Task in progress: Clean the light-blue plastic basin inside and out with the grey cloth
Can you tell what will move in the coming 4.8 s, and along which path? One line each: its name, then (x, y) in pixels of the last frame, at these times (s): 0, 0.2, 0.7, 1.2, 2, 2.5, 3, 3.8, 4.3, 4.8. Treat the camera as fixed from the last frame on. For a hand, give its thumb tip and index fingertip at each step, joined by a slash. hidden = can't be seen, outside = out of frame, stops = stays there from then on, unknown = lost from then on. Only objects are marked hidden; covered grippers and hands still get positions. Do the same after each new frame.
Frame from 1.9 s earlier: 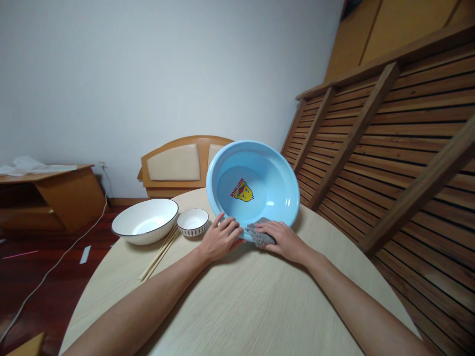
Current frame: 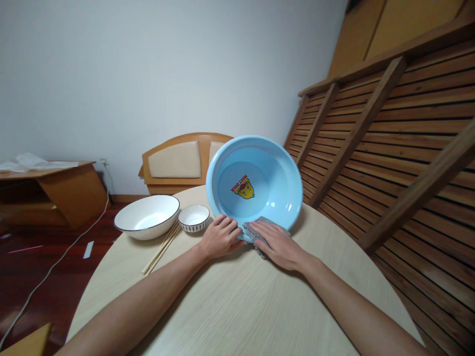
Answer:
light-blue plastic basin: (254, 187) (258, 188) (260, 188) (260, 189) (261, 190) (259, 189) (258, 189) (267, 190) (262, 189) (261, 189)
grey cloth: (259, 233) (270, 229) (250, 236) (263, 218) (266, 215) (248, 219) (261, 219) (265, 217) (252, 227) (260, 226)
right hand: (255, 241)/(248, 225) (262, 234)/(257, 223) (242, 225)/(235, 219) (248, 219)/(247, 216) (250, 218)/(250, 215) (239, 219)/(235, 216) (248, 222)/(246, 218) (252, 220)/(248, 216) (242, 224)/(236, 217) (250, 228)/(244, 220)

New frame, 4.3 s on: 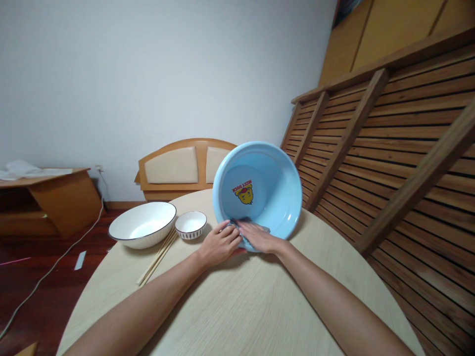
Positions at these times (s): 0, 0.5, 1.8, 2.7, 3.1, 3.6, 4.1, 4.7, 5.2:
grey cloth: (249, 232) (257, 231) (265, 228) (261, 223) (250, 225) (267, 220) (253, 225) (236, 223) (265, 217)
left hand: (245, 250)/(240, 239) (247, 250)/(239, 240) (239, 237)/(234, 237) (248, 250)/(242, 242) (246, 249)/(240, 242) stops
right hand: (238, 230)/(233, 222) (247, 233)/(241, 225) (258, 236)/(250, 227) (248, 229)/(243, 223) (244, 229)/(237, 223) (252, 226)/(248, 219) (244, 228)/(237, 222) (232, 222)/(225, 218) (252, 226)/(248, 218)

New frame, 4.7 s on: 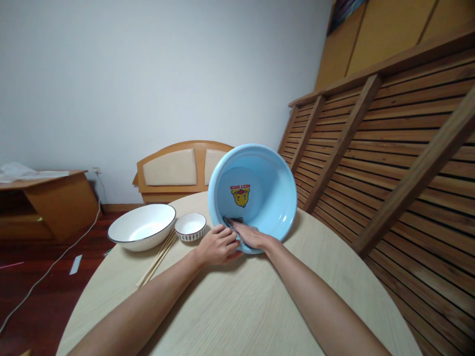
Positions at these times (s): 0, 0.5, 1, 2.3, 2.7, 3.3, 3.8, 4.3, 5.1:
grey cloth: (235, 224) (264, 219) (261, 234) (251, 246) (265, 234) (259, 239) (265, 235) (260, 240) (250, 243)
left hand: (242, 251)/(236, 246) (243, 251)/(236, 245) (244, 254)/(238, 247) (243, 253)/(237, 245) (240, 246)/(235, 239) (245, 250)/(244, 237) (241, 247)/(237, 240) (244, 249)/(242, 240) (242, 249)/(237, 240)
right hand: (231, 224)/(224, 220) (251, 227)/(247, 220) (257, 240)/(248, 231) (252, 258)/(243, 245) (272, 248)/(261, 240) (267, 251)/(256, 243) (273, 248)/(260, 239) (268, 253)/(255, 245) (253, 253)/(242, 239)

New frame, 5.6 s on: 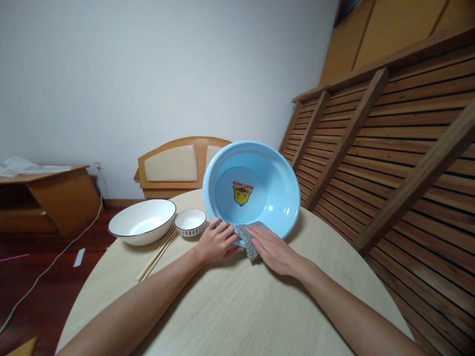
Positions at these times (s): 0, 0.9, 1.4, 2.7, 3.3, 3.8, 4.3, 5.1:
light-blue plastic basin: (252, 192) (258, 196) (260, 196) (259, 194) (252, 192) (249, 192) (255, 194) (261, 197)
grey cloth: (250, 239) (259, 225) (252, 229) (259, 245) (255, 237) (256, 236) (259, 229) (258, 227)
left hand: (244, 247)/(237, 238) (247, 252)/(239, 244) (246, 250)/(238, 243) (243, 251)/(233, 239) (242, 245)/(232, 235) (242, 243)/(231, 234) (247, 249)/(234, 239) (252, 255)/(236, 242)
right hand: (252, 241)/(242, 230) (253, 225)/(250, 222) (250, 228)/(243, 223) (258, 258)/(247, 239) (263, 250)/(248, 238) (264, 248)/(248, 236) (257, 233)/(248, 226) (252, 229)/(247, 223)

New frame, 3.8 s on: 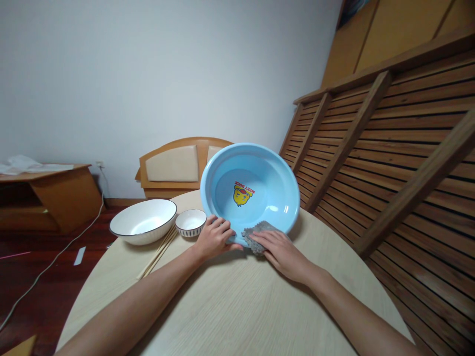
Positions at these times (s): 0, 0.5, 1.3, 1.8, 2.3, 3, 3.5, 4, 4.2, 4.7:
light-blue plastic basin: (250, 193) (256, 195) (262, 198) (264, 199) (265, 199) (256, 205) (256, 205) (263, 211) stops
grey cloth: (256, 237) (259, 231) (258, 228) (265, 227) (253, 236) (245, 230) (243, 222) (233, 209) (232, 198) (232, 208)
left hand: (243, 244)/(232, 235) (247, 250)/(234, 240) (252, 256)/(236, 243) (251, 256)/(236, 242) (250, 255)/(235, 240) (246, 262)/(232, 241) (247, 260)/(231, 239) (250, 274)/(233, 251) (251, 276)/(232, 253) (250, 269)/(232, 252)
right hand: (264, 250)/(249, 237) (257, 234)/(249, 227) (253, 230)/(248, 224) (261, 231)/(255, 224) (256, 244)/(247, 233) (244, 230)/(239, 232) (244, 238)/(231, 233) (237, 228)/(223, 226) (233, 214)/(220, 211) (235, 226)/(221, 219)

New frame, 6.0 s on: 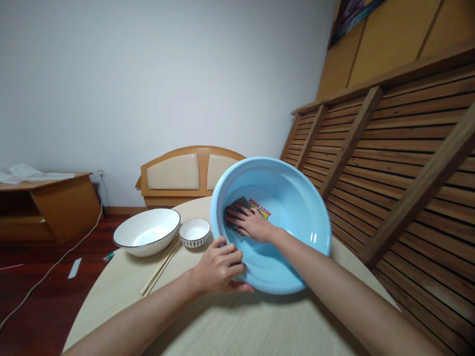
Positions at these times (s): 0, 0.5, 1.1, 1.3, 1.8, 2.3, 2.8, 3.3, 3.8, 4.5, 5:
grey cloth: (237, 213) (249, 195) (238, 228) (238, 228) (238, 226) (238, 221) (243, 198) (239, 229) (236, 216) (248, 194) (241, 229)
left hand: (258, 290)/(240, 271) (258, 289)/(242, 271) (257, 291)/(241, 269) (250, 288)/(245, 266) (223, 203)/(226, 198) (220, 197)/(219, 177) (220, 200)/(217, 181) (218, 200)/(215, 182) (225, 202)/(223, 177) stops
right hand: (236, 229)/(225, 218) (243, 204)/(237, 192) (239, 242)/(225, 229) (239, 244)/(225, 231) (240, 245)/(224, 234) (238, 241)/(225, 229) (237, 212)/(230, 199) (240, 249)/(224, 237) (237, 229)/(223, 223) (244, 205)/(238, 189) (247, 239)/(231, 239)

